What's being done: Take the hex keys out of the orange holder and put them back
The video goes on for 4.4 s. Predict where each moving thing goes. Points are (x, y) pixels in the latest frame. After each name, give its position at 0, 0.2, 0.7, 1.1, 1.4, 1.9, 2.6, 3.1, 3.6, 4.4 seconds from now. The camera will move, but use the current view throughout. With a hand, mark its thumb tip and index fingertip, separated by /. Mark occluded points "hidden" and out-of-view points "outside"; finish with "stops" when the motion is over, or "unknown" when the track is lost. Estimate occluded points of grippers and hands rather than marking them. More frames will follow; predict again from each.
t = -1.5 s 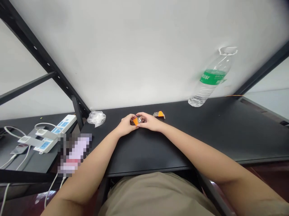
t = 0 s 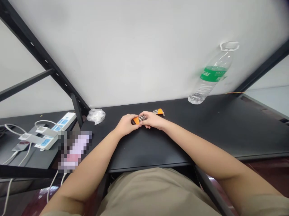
orange hex key holder: (136, 120) (136, 120) (135, 121) (134, 123) (134, 124) (132, 121) (129, 120) (127, 120) (133, 115) (128, 112)
left hand: (140, 126)/(140, 117) (141, 125)/(139, 117) (139, 126)/(138, 119) (138, 128)/(137, 123) (138, 128)/(136, 124) (137, 124)/(134, 119) (134, 124)/(132, 119) (131, 123)/(130, 117) (134, 119)/(134, 113) (133, 117)/(129, 109)
right hand: (140, 124)/(139, 119) (140, 123)/(139, 119) (141, 124)/(140, 119) (140, 121)/(141, 123) (142, 122)/(141, 121) (137, 134)/(136, 119) (138, 134)/(136, 120) (141, 127)/(140, 118) (146, 119)/(146, 120) (144, 119)/(144, 120)

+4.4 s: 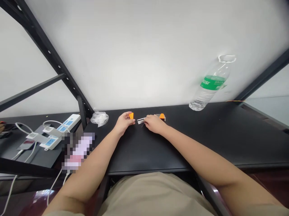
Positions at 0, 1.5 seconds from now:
right hand: (146, 123)/(146, 124) (148, 117)/(147, 117)

